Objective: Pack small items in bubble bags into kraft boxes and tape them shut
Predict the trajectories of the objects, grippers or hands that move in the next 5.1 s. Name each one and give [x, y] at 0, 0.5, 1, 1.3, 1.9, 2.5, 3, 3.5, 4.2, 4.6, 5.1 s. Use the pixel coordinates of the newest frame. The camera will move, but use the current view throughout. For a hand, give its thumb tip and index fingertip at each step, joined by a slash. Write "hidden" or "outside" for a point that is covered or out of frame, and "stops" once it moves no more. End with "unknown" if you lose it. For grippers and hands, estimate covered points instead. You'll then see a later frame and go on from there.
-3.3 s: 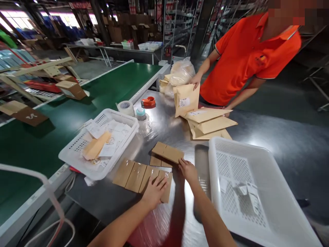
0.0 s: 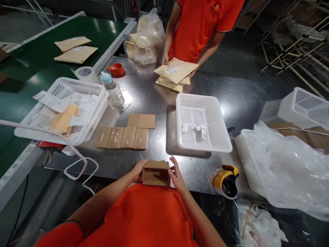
small kraft cardboard box: [156, 174] [162, 172] [164, 171] [168, 169] [168, 169] [168, 169] [168, 169] [168, 169] hidden hidden hidden
clear bubble bag: hidden hidden hidden [320, 156] [185, 165] [178, 169] [134, 154] [156, 155] [152, 155] [173, 172] [181, 174]
small white product box: hidden hidden [185, 129] [185, 129] [185, 129] [185, 129] [187, 129] [194, 154] [181, 166] [166, 184] [185, 171]
left hand: [150, 158]/[153, 165] [147, 159]/[148, 161] [146, 162]/[146, 163] [148, 159]/[143, 156] [179, 163]/[171, 158] [171, 158]/[165, 160] [117, 151]/[114, 149] [145, 147]/[142, 151] [138, 149]/[134, 150] [167, 157]/[162, 159] [176, 167]/[174, 171]
right hand: [168, 169]/[170, 158] [162, 167]/[164, 160] [250, 149]/[247, 146] [313, 152]/[317, 150] [197, 156]/[197, 151] [183, 153]/[180, 150] [186, 130]/[184, 127] [201, 161]/[198, 145] [176, 179]/[181, 152] [162, 212]/[167, 169] [183, 179]/[183, 162]

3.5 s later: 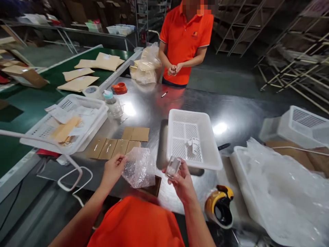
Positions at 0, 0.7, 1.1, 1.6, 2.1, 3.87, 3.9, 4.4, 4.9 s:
clear bubble bag: [139, 167] [135, 167] [148, 185] [158, 188] [158, 188] [145, 184] [145, 184] [145, 186] hidden
small white product box: [173, 167] [160, 180] [140, 197] [164, 185] [160, 190] hidden hidden hidden hidden
left hand: [128, 158]/[126, 162] [121, 160]/[119, 161] [146, 169]/[142, 172] [154, 181]/[153, 184] [157, 177]/[153, 180] [134, 183]/[139, 175] stops
right hand: [174, 175]/[177, 158] [151, 193]/[161, 165] [127, 226]/[142, 181] [158, 193]/[163, 176] [165, 197]/[170, 174] [132, 190]/[132, 187] [134, 190]/[133, 187] [136, 193]/[135, 199] unknown

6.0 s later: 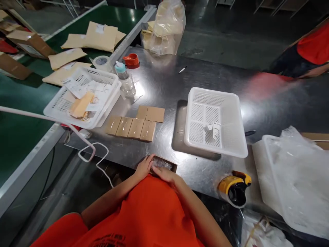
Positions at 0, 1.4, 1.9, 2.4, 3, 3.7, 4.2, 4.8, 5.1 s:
small kraft cardboard box: [163, 167] [164, 167] [165, 162] [162, 162] [158, 162] [158, 163] [161, 165] [156, 162] [152, 163]
yellow tape dispenser: [234, 189] [234, 189] [234, 189] [234, 189] [234, 189] [234, 189] [207, 183] [161, 167] [164, 167]
left hand: [151, 161]/[155, 154] [158, 166]/[161, 157] [165, 164]/[165, 153] [155, 162]/[156, 152] [154, 165]/[156, 154] [151, 166]/[157, 161] [153, 170]/[159, 164] [152, 168]/[157, 160] [150, 165]/[153, 159]
right hand: [151, 168]/[151, 173] [172, 167]/[169, 160] unknown

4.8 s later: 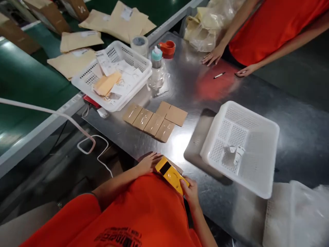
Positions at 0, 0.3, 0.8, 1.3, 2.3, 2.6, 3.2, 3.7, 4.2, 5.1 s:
yellow tape dispenser: [171, 175] [173, 175] [172, 175] [173, 177] [171, 174] [171, 173] [170, 171] [170, 171] [189, 188] [197, 197]
left hand: [158, 169]/[165, 163] [158, 167]/[163, 161] [163, 158]/[162, 163] [158, 158]/[161, 160] unknown
right hand: [181, 179]/[181, 186] [183, 178]/[183, 186] [182, 177]/[186, 188] [182, 177]/[188, 190] [180, 176]/[187, 187] [180, 176]/[187, 187] [179, 172]/[185, 184] [179, 172]/[184, 184] [196, 191]/[200, 204] [201, 200]/[204, 212]

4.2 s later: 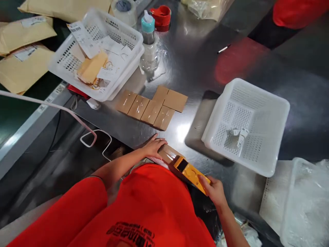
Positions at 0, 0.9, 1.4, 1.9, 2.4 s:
small kraft cardboard box: [168, 154] [168, 157] [169, 157] [140, 139] [146, 142]
yellow tape dispenser: [192, 174] [196, 180] [198, 178] [156, 146] [159, 150]
left hand: [161, 161]/[167, 145] [176, 173]/[175, 154] [173, 171]/[178, 155] [137, 146]/[133, 124] [143, 148]/[149, 135]
right hand: [200, 176]/[203, 187] [205, 183]/[208, 194] [204, 179]/[208, 190] [162, 144]/[168, 153] [166, 148]/[171, 158]

